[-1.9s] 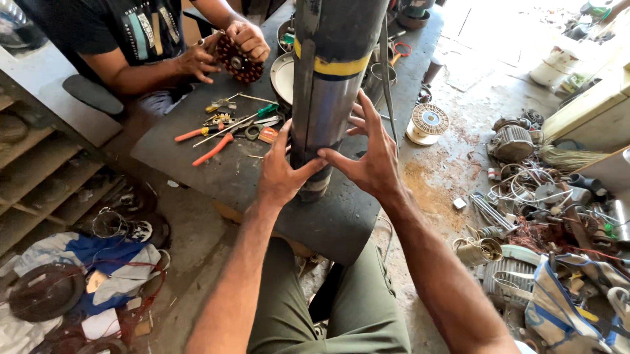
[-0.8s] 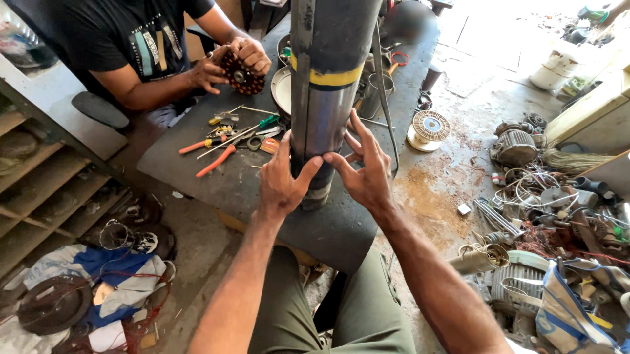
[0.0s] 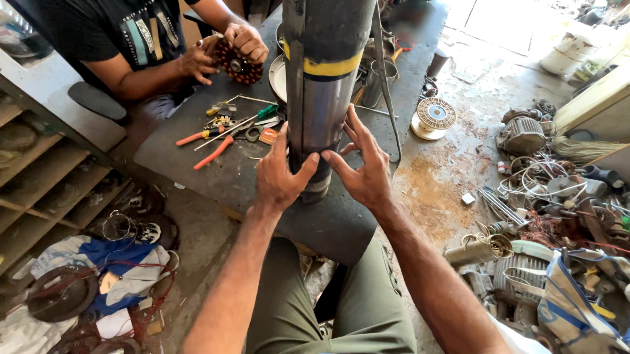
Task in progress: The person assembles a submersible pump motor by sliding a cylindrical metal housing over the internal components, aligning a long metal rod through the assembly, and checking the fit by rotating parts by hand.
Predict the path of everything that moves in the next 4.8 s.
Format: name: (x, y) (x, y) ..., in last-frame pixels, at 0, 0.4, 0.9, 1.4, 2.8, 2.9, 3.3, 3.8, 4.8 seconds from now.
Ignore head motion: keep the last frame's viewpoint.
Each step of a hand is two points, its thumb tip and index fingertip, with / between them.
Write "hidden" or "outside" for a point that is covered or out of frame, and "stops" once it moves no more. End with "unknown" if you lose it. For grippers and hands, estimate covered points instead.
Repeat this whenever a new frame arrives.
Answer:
cylindrical metal pump housing with yellow tape band: (324, 88) (325, 91) (326, 89) (323, 89) (320, 91) (319, 91) (309, 93) (292, 92) (284, 92)
left hand: (316, 155)/(286, 119) (312, 156)/(289, 119) (309, 158)/(290, 118) (301, 161)/(287, 121) (313, 156)/(292, 122) (313, 156)/(292, 122) (329, 161)/(288, 117) (334, 161)/(290, 126) (325, 170)/(278, 141)
right hand: (325, 156)/(354, 106) (328, 159)/(356, 108) (328, 160)/(358, 107) (314, 156)/(355, 109) (330, 156)/(353, 116) (334, 154)/(351, 122) (334, 164)/(343, 139) (344, 147)/(338, 126) (355, 137)/(340, 122)

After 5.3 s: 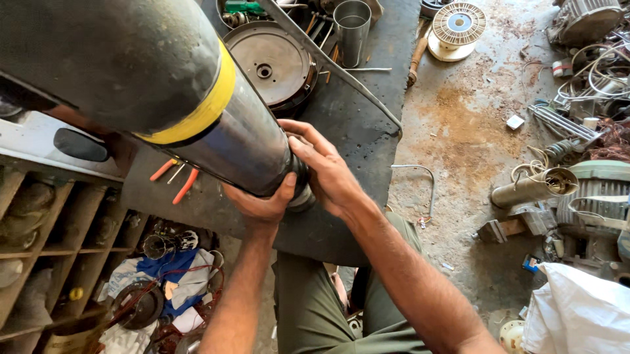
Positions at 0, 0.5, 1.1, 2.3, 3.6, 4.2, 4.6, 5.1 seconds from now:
cylindrical metal pump housing with yellow tape band: (203, 110) (201, 109) (205, 111) (199, 106) (227, 95) (247, 89) (251, 94) (245, 90)
left hand: (291, 178)/(222, 157) (289, 176)/(224, 155) (289, 175)/(221, 151) (287, 179)/(223, 149) (274, 174)/(228, 137) (248, 178)/(218, 132) (246, 186)/(217, 133) (247, 186)/(219, 134)
right hand: (294, 142)/(278, 123) (287, 163)/(276, 125) (286, 165)/(275, 127) (282, 182)/(273, 127) (278, 167)/(277, 121) (272, 166)/(284, 113) (265, 174)/(282, 118) (257, 174)/(285, 118)

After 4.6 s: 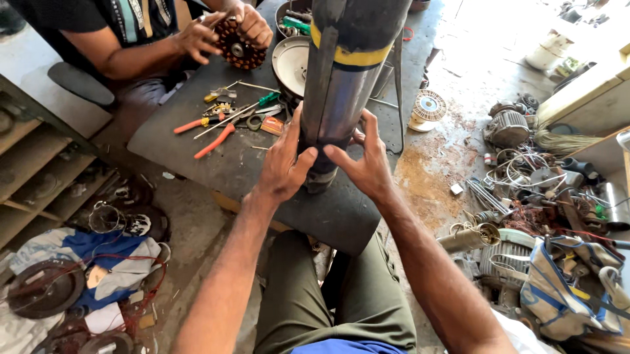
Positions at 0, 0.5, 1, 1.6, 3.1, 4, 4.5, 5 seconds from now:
cylindrical metal pump housing with yellow tape band: (345, 77) (341, 73) (337, 68) (344, 61) (344, 62) (342, 58) (346, 55) (342, 68)
left hand: (315, 148)/(297, 102) (311, 151)/(298, 103) (325, 153)/(285, 102) (333, 152)/(283, 116) (337, 138)/(290, 113) (337, 135)/(289, 115) (339, 133)/(296, 114) (279, 96)/(277, 73)
right hand: (328, 146)/(354, 106) (321, 144)/(354, 107) (330, 142)/(346, 106) (336, 140)/(348, 107) (335, 142)/(347, 110) (336, 141)/(346, 110) (338, 138)/(347, 110) (345, 113)/(391, 50)

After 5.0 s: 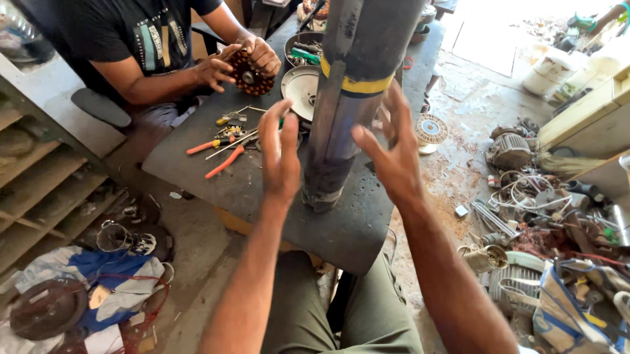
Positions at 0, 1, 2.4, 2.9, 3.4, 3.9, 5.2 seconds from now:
cylindrical metal pump housing with yellow tape band: (350, 96) (342, 104) (334, 112) (332, 113) (332, 108) (342, 103) (336, 104)
left hand: (295, 119)/(293, 100) (294, 55)/(317, 38) (301, 86)/(310, 87) (299, 87)/(312, 86) (308, 87)/(318, 82) (333, 87)/(318, 74) (297, 98)/(307, 76)
right hand: (353, 133)/(393, 82) (358, 168)/(364, 145) (378, 174)/(374, 142) (376, 175)/(375, 144) (375, 178)/(369, 144) (381, 174)/(373, 142) (382, 170)/(375, 137)

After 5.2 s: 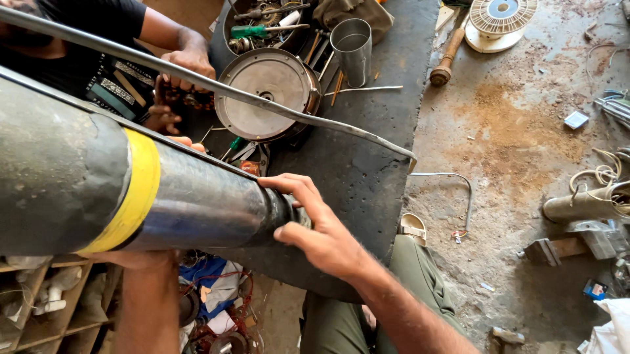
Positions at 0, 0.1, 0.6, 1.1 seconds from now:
left hand: (56, 246)/(130, 142) (56, 241)/(130, 141) (61, 239)/(136, 140) (64, 242)/(145, 140)
right hand: (285, 230)/(264, 182) (288, 226)/(269, 174) (290, 224)/(266, 181) (305, 224)/(288, 179)

